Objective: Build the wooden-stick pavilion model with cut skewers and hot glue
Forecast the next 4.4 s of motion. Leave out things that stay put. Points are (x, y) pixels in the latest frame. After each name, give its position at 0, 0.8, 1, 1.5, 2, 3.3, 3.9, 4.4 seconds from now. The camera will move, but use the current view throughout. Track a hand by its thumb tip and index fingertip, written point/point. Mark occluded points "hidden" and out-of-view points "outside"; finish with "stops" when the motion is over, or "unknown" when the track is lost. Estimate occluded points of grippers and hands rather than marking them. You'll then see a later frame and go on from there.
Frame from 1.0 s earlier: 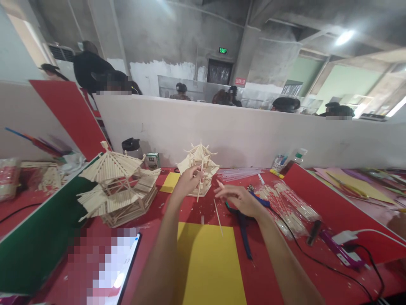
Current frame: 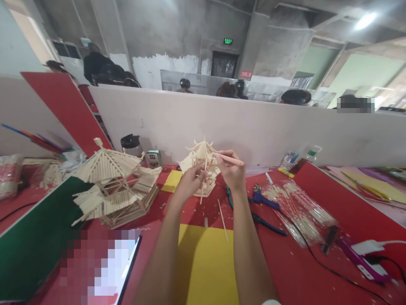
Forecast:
long wooden skewer: (204, 181) (204, 178) (204, 179) (204, 179) (204, 180) (201, 197) (197, 225) (195, 226)
pink pen: (230, 159) (216, 171) (217, 171) (216, 170) (217, 171) (249, 197) (213, 223) (211, 230)
left hand: (208, 172)/(208, 176) (207, 174)/(211, 172) (207, 174)/(211, 173) (207, 174)/(210, 174) (207, 174)/(210, 173) (208, 186)/(202, 193) (204, 214)/(199, 221) (203, 215)/(200, 220)
right hand: (219, 157)/(218, 155) (211, 166)/(211, 165) (210, 166)/(211, 165) (210, 165)/(210, 165) (210, 166)/(211, 165) (237, 193)/(229, 189) (211, 247)/(205, 212) (208, 232)/(207, 225)

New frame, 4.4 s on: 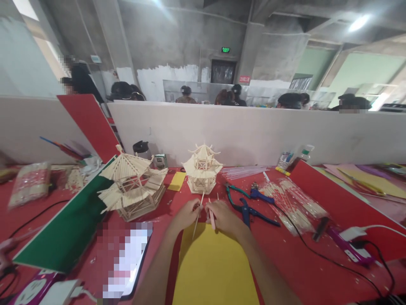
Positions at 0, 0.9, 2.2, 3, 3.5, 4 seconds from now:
long wooden skewer: (198, 216) (206, 211) (208, 213) (208, 213) (205, 210) (207, 217)
pink pen: (212, 219) (219, 209) (226, 196) (223, 196) (217, 196) (232, 196)
left hand: (204, 207)/(202, 212) (211, 204)/(210, 208) (213, 205)/(211, 208) (212, 205)/(207, 209) (209, 202)/(206, 197) (214, 210)/(210, 194)
right hand: (209, 221)/(208, 215) (212, 205)/(217, 203) (218, 199)/(219, 201) (218, 197)/(214, 201) (214, 201)/(213, 192) (237, 194)/(232, 188)

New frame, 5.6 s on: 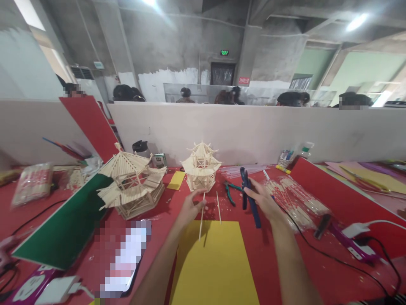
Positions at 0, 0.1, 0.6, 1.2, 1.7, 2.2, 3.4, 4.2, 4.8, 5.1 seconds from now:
long wooden skewer: (202, 214) (202, 215) (199, 212) (199, 215) (200, 210) (200, 209) (194, 219) (192, 223) (193, 226) (193, 227)
blue-handled cutter: (249, 192) (241, 192) (217, 192) (211, 195) (206, 188) (208, 184) (202, 191) (198, 197) (198, 202) (198, 203)
left hand: (209, 201)/(208, 192) (208, 200)/(207, 190) (201, 195)/(200, 184) (204, 198)/(204, 186) (204, 196)/(199, 182) (205, 195)/(197, 178) (200, 196)/(200, 188) (197, 199)/(197, 197) (200, 204)/(201, 201) (199, 205)/(200, 201)
right hand: (244, 188)/(242, 179) (237, 189)/(233, 182) (218, 195)/(216, 195) (216, 197)/(222, 201) (209, 191)/(212, 195) (211, 192)/(209, 192) (206, 198)/(205, 193) (202, 201)/(206, 198) (204, 205)/(212, 206) (204, 205)/(212, 206)

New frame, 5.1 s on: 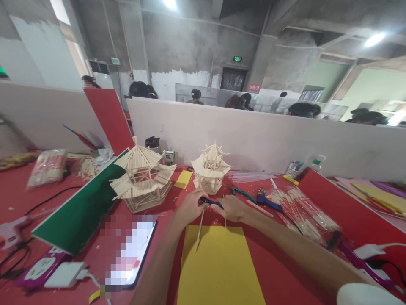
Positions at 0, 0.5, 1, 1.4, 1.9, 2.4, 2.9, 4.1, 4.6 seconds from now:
long wooden skewer: (200, 227) (199, 227) (200, 226) (200, 225) (200, 224) (200, 224) (189, 232) (194, 224) (194, 224)
blue-handled cutter: (213, 202) (210, 201) (211, 201) (210, 202) (210, 201) (212, 200) (211, 202) (216, 204) (231, 202)
left hand: (207, 205)/(209, 202) (205, 203)/(207, 201) (205, 203)/(207, 200) (204, 204)/(206, 200) (204, 202)/(207, 199) (205, 201)/(208, 198) (202, 203)/(206, 202) (203, 201)/(201, 204) (203, 196)/(201, 199)
right hand: (213, 206)/(219, 208) (214, 205)/(217, 208) (213, 203)/(218, 208) (216, 203)/(221, 210) (216, 201)/(222, 207) (217, 200)/(224, 208) (216, 203)/(226, 207) (214, 207)/(225, 204) (232, 207)/(238, 202)

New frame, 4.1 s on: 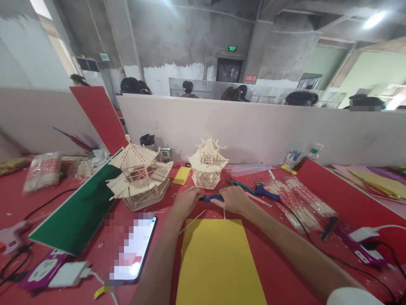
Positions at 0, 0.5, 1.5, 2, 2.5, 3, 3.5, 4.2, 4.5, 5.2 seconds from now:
pink pen: (259, 200) (259, 200) hidden hidden (259, 193) (270, 199) stops
blue-handled cutter: (214, 198) (229, 195) (260, 210) stops
blue hot glue gun: (265, 193) (265, 193) (265, 193) (265, 193) (265, 193) (264, 190) (263, 191) (242, 193) stops
short wooden stick piece: hidden (197, 186) (201, 196) (203, 195) (205, 193) (206, 195) (206, 192) (207, 192) (207, 191) (213, 194)
left hand: (201, 196)/(199, 199) (201, 191)/(200, 194) (203, 198)/(206, 198) (204, 199)/(206, 199) (206, 196)/(205, 199) (209, 196)/(209, 198) (209, 194)/(211, 194) (209, 193)/(212, 193) (209, 193)/(212, 191) (213, 194)/(213, 196)
right hand: (212, 201)/(223, 198) (230, 200)/(236, 194) (248, 194)/(250, 191) (247, 190)/(248, 189) (255, 195)/(258, 195) (265, 194)/(263, 187) (266, 194)/(263, 186) (244, 195)/(242, 186) (242, 194)/(242, 186) (215, 196)/(214, 195)

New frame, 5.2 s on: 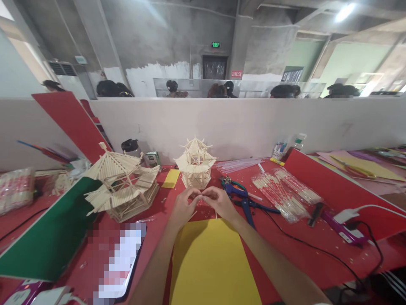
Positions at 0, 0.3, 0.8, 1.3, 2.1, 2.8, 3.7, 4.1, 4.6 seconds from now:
short wooden stick piece: (201, 196) (201, 196) (203, 199) (204, 199) (205, 198) (206, 198) (206, 199) (205, 195) (211, 193)
left hand: (201, 196)/(202, 198) (202, 197)/(202, 198) (201, 201)/(203, 204) (198, 208)/(203, 209) (202, 204)/(203, 206) (204, 201)/(204, 207) (206, 201)/(206, 205) (205, 199)/(206, 199) (208, 197)/(211, 195)
right hand: (203, 198)/(203, 196) (204, 197)/(205, 195) (204, 201)/(204, 197) (205, 204)/(205, 198) (206, 200)/(206, 193) (209, 199)/(208, 195) (207, 198)/(208, 200) (208, 195)/(209, 197) (213, 193)/(213, 194)

